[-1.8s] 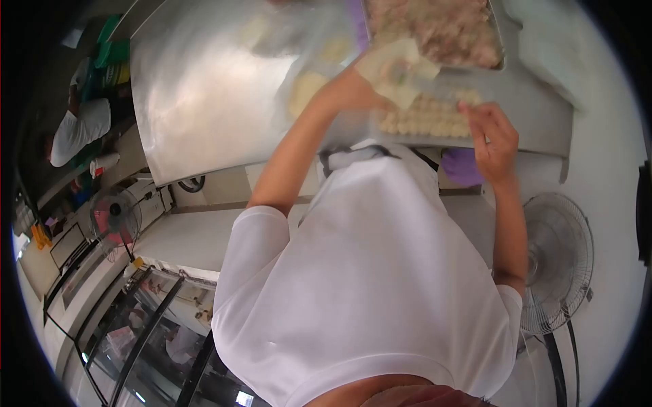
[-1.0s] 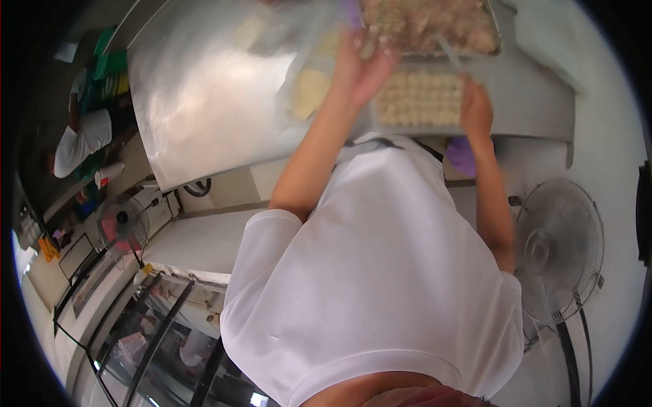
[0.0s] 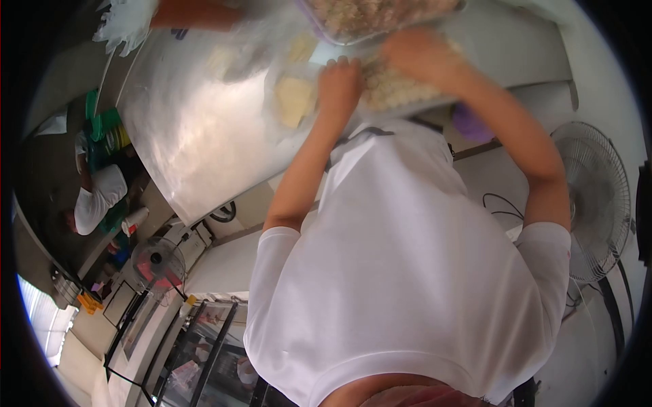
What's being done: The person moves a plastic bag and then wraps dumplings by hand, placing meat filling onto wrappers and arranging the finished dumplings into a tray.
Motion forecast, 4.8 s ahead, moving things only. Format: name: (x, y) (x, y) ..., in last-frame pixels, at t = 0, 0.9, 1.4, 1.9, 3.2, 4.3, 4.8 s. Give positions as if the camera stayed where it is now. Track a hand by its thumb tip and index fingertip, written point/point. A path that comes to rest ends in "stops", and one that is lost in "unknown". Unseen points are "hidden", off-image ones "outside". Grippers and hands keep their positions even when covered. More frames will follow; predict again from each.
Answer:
metal table knife: hidden (508, 63) (492, 46) hidden hidden hidden hidden
bunch of clear plastic bags: (126, 22) (126, 22) (126, 22) (126, 22) (133, 7) (125, 3) (135, 3)
clear plastic tray of dumplings: (405, 83) (421, 69) (413, 71) (410, 70) (407, 73) (412, 77) (412, 77)
left hand: (357, 75)/(353, 69) (411, 88)/(413, 55) (431, 89)/(437, 58) (343, 61)/(333, 42) unknown
right hand: (405, 55)/(402, 57) (521, 75)/(514, 62) (509, 54)/(504, 44) outside (422, 44)/(416, 18) unknown

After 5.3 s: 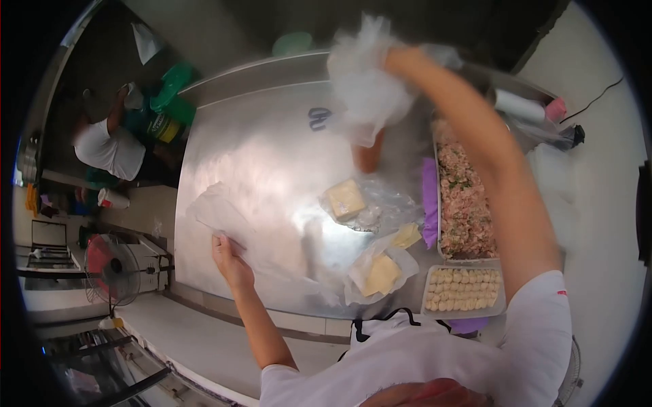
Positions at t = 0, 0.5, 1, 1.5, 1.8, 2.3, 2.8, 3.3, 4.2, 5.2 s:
clear plastic sheet: (239, 232) (270, 253) (281, 252) (313, 266) (407, 311) (447, 309) (473, 299) (470, 296) stops
bunch of clear plastic bags: (367, 81) (368, 78) (367, 72) (374, 99) stops
left hand: (222, 233)/(223, 220) (232, 244)/(237, 242) (246, 242)/(250, 243) (303, 252)/(310, 250) (436, 282)/(435, 288) (466, 286)/(464, 279) (432, 294)/(436, 284) (427, 282)/(430, 280) (414, 295)/(418, 272) (458, 288)/(470, 273)
right hand: (372, 67)/(361, 63) (416, 52)/(413, 46) (381, 61)/(375, 47) (464, 66)/(451, 53) (444, 278)/(442, 257) (480, 281)/(487, 269) (512, 296)/(518, 291) (512, 300)/(520, 299) (506, 302)/(509, 288) (487, 290)/(490, 277)

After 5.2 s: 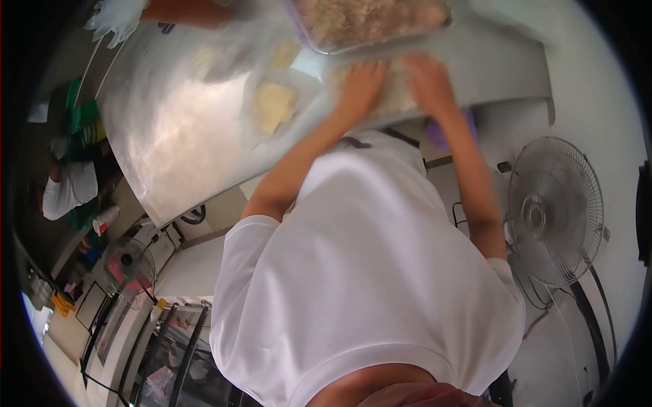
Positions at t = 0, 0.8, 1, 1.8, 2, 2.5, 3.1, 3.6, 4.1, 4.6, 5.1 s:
clear plastic sheet: (392, 85) (382, 86) (382, 86) (397, 84) (394, 85) (392, 83) (399, 71) (397, 69) (395, 66) (394, 59) (396, 57)
clear plastic tray of dumplings: (392, 86) (392, 86) (392, 86) (392, 86) (392, 86) (391, 86) (397, 75) (393, 74) (391, 76) (387, 64) (395, 59)
left hand: (382, 85)/(388, 62) (330, 85)/(324, 67) (321, 85)/(317, 70) (378, 93)/(391, 80) (360, 83)/(369, 74) (358, 111)/(359, 104) (353, 85)/(353, 80) (344, 77)/(341, 75) (327, 73)/(342, 60) (337, 71)/(349, 58) (373, 81)/(364, 82)
right hand: (414, 73)/(404, 54) (432, 74)/(423, 53) (430, 69)/(422, 50) (440, 60)/(435, 44) (438, 63)/(433, 47) (441, 58)/(436, 44) (441, 41)/(440, 34) (441, 41)/(439, 32) (438, 37)/(437, 31) (439, 33)/(434, 24) (444, 30)/(435, 17)

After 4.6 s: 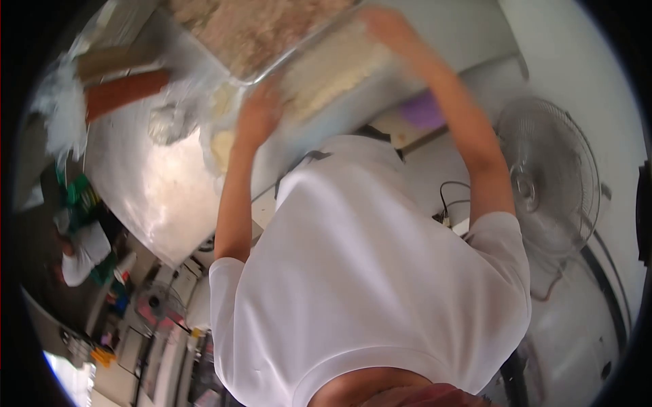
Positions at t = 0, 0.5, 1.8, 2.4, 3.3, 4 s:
clear plastic tray of dumplings: (326, 73) (322, 76) (327, 81) (322, 74) (323, 75) (317, 84)
left hand: (273, 104)/(280, 87) (310, 101)/(303, 105) (322, 94)/(323, 72) (329, 91)/(343, 73) (327, 88)/(329, 61) (358, 63)/(361, 41)
right hand: (367, 24)/(361, 15) (369, 20)/(354, 10) (356, 40)/(349, 34) (368, 32)/(359, 17) (377, 13)/(367, 10) (392, 44)/(393, 21)

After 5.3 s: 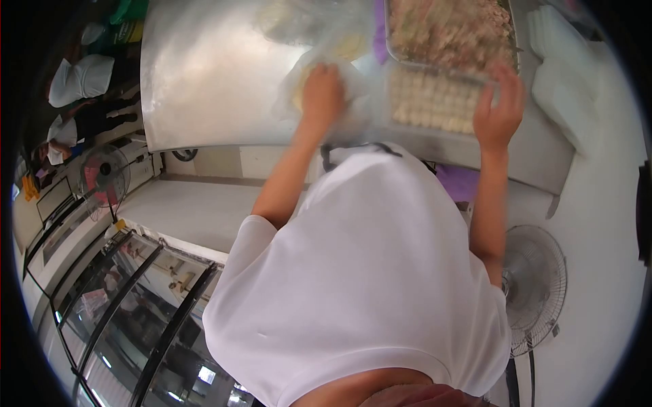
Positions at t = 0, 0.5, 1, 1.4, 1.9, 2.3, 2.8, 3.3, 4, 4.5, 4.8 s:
metal table knife: hidden (504, 16) (487, 32) (512, 49) (398, 35) (388, 34) (370, 37) (367, 37) (460, 64) (440, 62) (436, 66)
yellow dumpling wrapper with filling: hidden hidden (332, 80) (300, 79) (367, 71) (354, 69) (338, 67) (330, 80) (282, 95) (336, 70) (357, 57)
left hand: (345, 78)/(342, 71) (335, 87)/(328, 81) (329, 84)/(325, 81) (285, 69)/(290, 71) (355, 55)/(361, 58) (356, 67)/(356, 71) (341, 75)/(344, 79) (302, 77)/(309, 77) (281, 89)/(281, 83) (340, 64)/(340, 57) (354, 48)/(356, 46)
right hand: (490, 79)/(492, 61) (509, 22)/(508, 20) (484, 46)/(492, 45) (531, 70)/(529, 63) (380, 68)/(388, 64) (364, 75)/(380, 62) (351, 75)/(363, 61) (348, 70)/(357, 61) (476, 79)/(464, 64) (460, 69)/(449, 62) (460, 69)/(454, 65)

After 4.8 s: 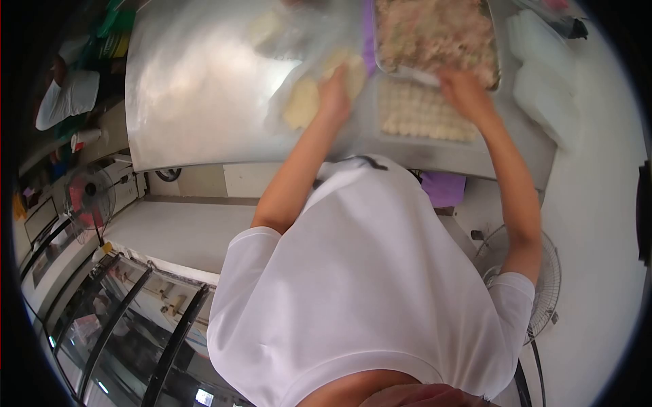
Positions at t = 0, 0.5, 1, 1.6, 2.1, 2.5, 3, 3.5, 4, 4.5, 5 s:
metal table knife: (423, 77) (428, 84) (423, 92) (443, 79) (427, 75) (412, 87) (427, 98) (480, 116) (491, 141) (516, 178) (511, 185)
yellow dumpling wrapper with filling: (345, 71) (359, 70) (378, 66) (357, 77) (353, 79) (370, 63) (379, 78) (393, 84) (373, 57) (456, 118) (470, 131)
left hand: (343, 63)/(344, 60) (350, 61)/(359, 55) (361, 56)/(383, 52) (346, 66)/(358, 63) (341, 69)/(354, 63) (356, 53)/(378, 49) (394, 96)/(402, 53) (401, 88)/(396, 82) (341, 23)/(360, 55) (458, 132)/(458, 129) (469, 135)/(470, 126)
right hand: (447, 80)/(440, 76) (444, 98)/(437, 93) (445, 119)/(440, 100) (467, 83)/(455, 73) (456, 77)/(448, 73) (445, 112)/(429, 96) (462, 124)/(452, 104) (522, 148)/(511, 127) (505, 166)/(504, 152) (512, 201)/(517, 192) (508, 206)/(512, 198)

